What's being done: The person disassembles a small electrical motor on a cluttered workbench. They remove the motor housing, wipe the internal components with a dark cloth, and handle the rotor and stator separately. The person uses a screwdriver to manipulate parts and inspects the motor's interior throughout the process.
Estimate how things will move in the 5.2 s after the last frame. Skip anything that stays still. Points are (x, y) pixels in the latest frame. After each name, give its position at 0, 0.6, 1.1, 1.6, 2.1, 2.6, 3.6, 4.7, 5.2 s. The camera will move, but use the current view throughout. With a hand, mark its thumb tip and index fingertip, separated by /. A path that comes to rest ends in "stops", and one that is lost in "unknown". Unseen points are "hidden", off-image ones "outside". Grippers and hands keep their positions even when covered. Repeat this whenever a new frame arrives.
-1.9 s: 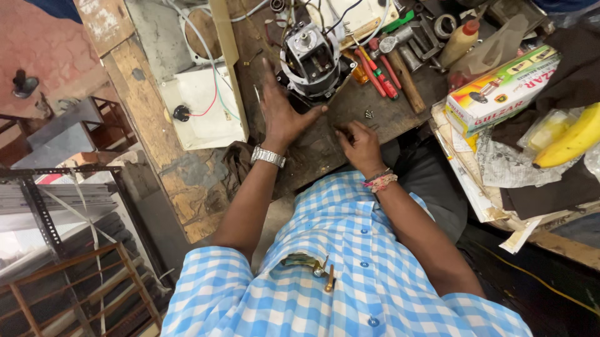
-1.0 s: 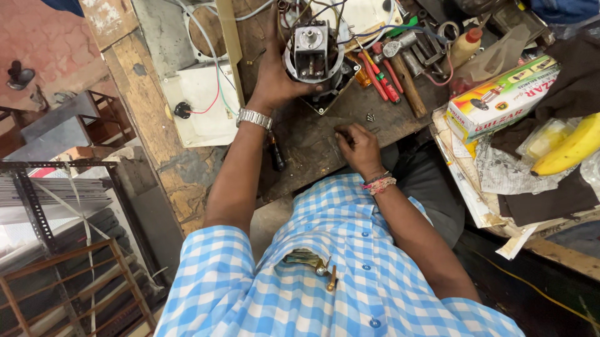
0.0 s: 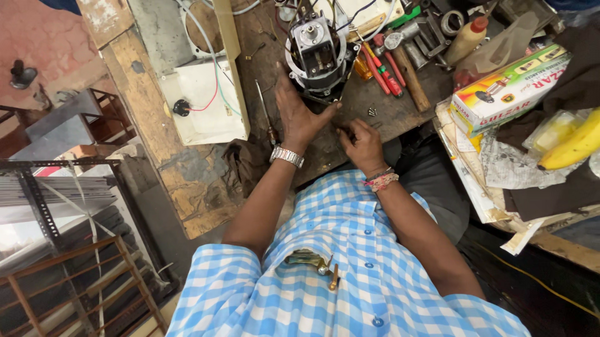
dark brown cloth: (246, 166) (246, 166) (246, 166) (246, 166) (246, 166) (246, 166) (246, 166) (239, 150) (235, 159)
left hand: (338, 104)/(275, 65) (332, 119)/(288, 99) (330, 118)/(288, 98) (329, 118)/(288, 97) (327, 118)/(288, 98) (329, 117)/(289, 95) (328, 116)/(290, 93) (295, 153)/(285, 130) (238, 165)/(237, 143)

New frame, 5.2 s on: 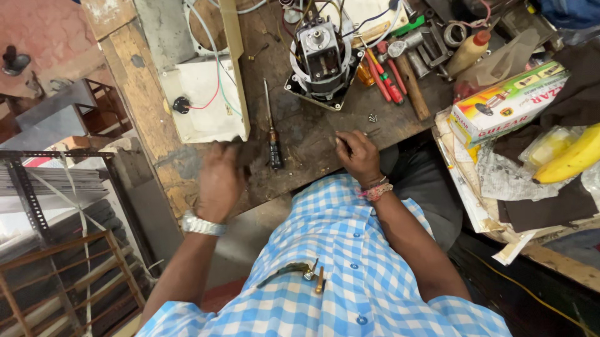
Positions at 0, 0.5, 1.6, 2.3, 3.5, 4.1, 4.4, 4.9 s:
dark brown cloth: (234, 164) (331, 38) (323, 35) (277, 18) (284, 18) (312, 49) (310, 57) (262, 62)
left hand: (236, 168)/(237, 147) (338, 63)/(328, 8) (308, 56)/(325, 22) (277, 36)/outside (295, 21)/outside (314, 71)/(304, 27) (318, 72)/(311, 49) (282, 79)/(256, 50)

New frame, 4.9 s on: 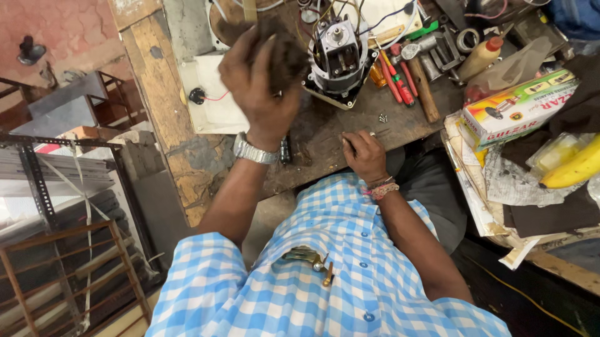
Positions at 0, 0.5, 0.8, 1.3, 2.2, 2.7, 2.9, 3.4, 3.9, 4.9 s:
dark brown cloth: (277, 54) (332, 41) (295, 40) (321, 68) (351, 37) (343, 35) (344, 29) (348, 47) (293, 80) (268, 128)
hammer with wooden handle: (422, 83) (422, 83) (422, 83) (422, 83) (422, 83) (422, 83) (422, 83) (422, 83) (422, 83) (423, 71)
left hand: (296, 71)/(273, 40) (329, 63)/(327, 26) (296, 61)/(289, 26) (321, 85)/(324, 49) (348, 63)/(358, 36) (351, 76)/(357, 32) (347, 73)/(353, 33) (340, 79)/(351, 36) (302, 97)/(297, 71) (354, 93)/(288, 30)
right hand: (344, 139)/(345, 135) (343, 140)/(344, 137) (343, 141)/(343, 137) (329, 160)/(330, 156) (357, 130)/(356, 117) (347, 141)/(347, 131) (445, 153)/(474, 117) (548, 180)/outside (382, 176)/(384, 157) (428, 95)/(436, 79)

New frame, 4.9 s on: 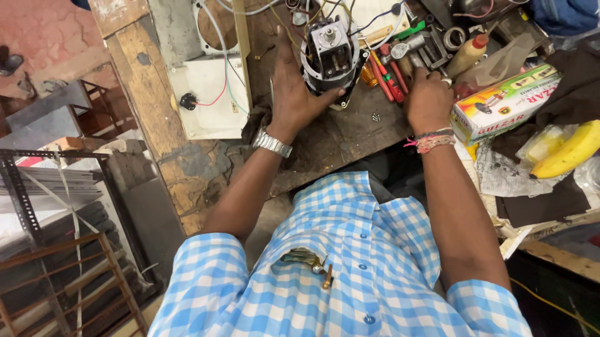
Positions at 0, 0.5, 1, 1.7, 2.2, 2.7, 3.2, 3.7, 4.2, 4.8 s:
silver motor top housing with bracket and wires: (330, 50) (331, 46) (329, 43) (321, 49) (318, 34) (309, 18) (280, 14) (273, 18) (280, 19) (243, 12)
hammer with wooden handle: (407, 67) (416, 63) (403, 79) (390, 90) (394, 94) (416, 75) (405, 74) (411, 85) stops
left hand: (342, 91)/(274, 30) (355, 70)/(287, 24) (352, 68)/(288, 20) (347, 68)/(282, 20) (350, 55)/(276, 1) (340, 38)/outside (309, 29)/outside outside outside (276, 10)/outside
right hand: (413, 91)/(421, 76) (406, 69)/(421, 53) (386, 109)/(410, 78) (375, 107)/(400, 81) (374, 112)/(404, 84) (411, 106)/(425, 71) (402, 106)/(415, 79) (350, 150)/(350, 135) (345, 150)/(343, 137) (334, 115)/(347, 102)

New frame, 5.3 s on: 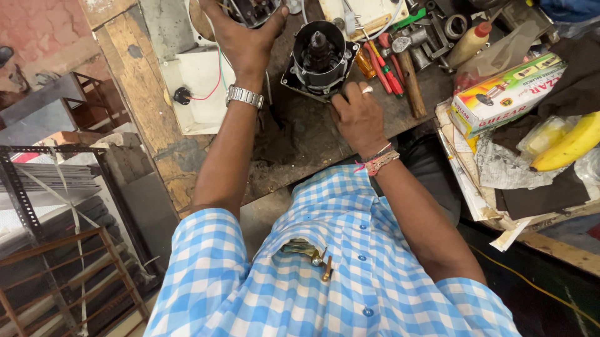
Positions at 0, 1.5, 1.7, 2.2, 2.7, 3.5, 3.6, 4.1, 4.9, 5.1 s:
silver motor top housing with bracket and wires: (253, 9) (285, 33) stops
rotor in grey cylindrical housing: (320, 53) (340, 87) (339, 86) (340, 85) (340, 87) (338, 90) (338, 87) (333, 79) (319, 66) (293, 59)
cream plastic motor base with black interior: (319, 77) (338, 105) (338, 105) (338, 105) (338, 105) (338, 105) (338, 105) (338, 105) (318, 116) (316, 118)
left hand: (284, 12)/outside (334, 96)/(320, 67) (338, 102)/(334, 68) (333, 102)/(332, 70) (337, 102)/(328, 69) (332, 107)/(340, 66) (335, 108)/(334, 64) (334, 92)/(326, 60) (319, 76)/(309, 48) (287, 64)/(269, 40)
right hand: (332, 107)/(338, 106) (370, 137)/(374, 121) (367, 139)/(371, 123) (365, 140)/(366, 128) (364, 142)/(365, 130) (363, 143)/(364, 132) (363, 143)/(364, 131) (345, 147)/(385, 100) (336, 154)/(363, 80) (341, 146)/(368, 102)

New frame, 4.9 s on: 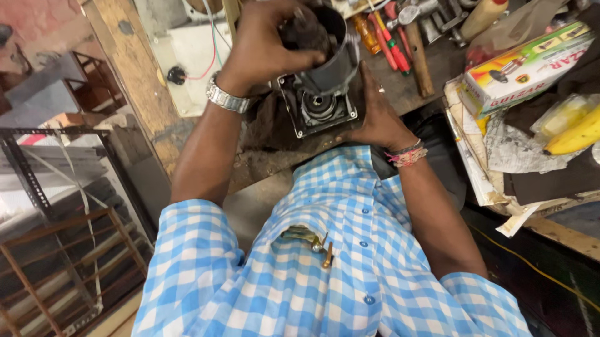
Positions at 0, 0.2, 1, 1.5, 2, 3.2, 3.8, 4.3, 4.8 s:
rotor in grey cylindrical housing: (317, 47) (288, 40) (270, 66) (254, 56) (271, 64) (297, 88) (295, 88) (293, 91) (271, 91)
cream plastic motor base with black interior: (319, 101) (316, 103) (303, 108) (305, 102) (379, 41) (355, 36) (350, 39) (348, 38) (342, 46)
left hand: (317, 58)/(306, 27) (283, 45)/(263, 19) (266, 69)/(244, 38) (249, 61)/(223, 29) (268, 70)/(243, 38) (299, 89)/(280, 68) (296, 89)/(278, 69) (295, 92)/(276, 68) (273, 94)/(254, 80)
right hand: (337, 141)/(364, 62) (342, 132)/(370, 86) (328, 116)/(338, 102) (334, 112)/(342, 88) (398, 74)/(411, 40) (364, 83)/(389, 35) (360, 86)/(380, 41) (359, 84)/(380, 43) (355, 93)/(365, 58)

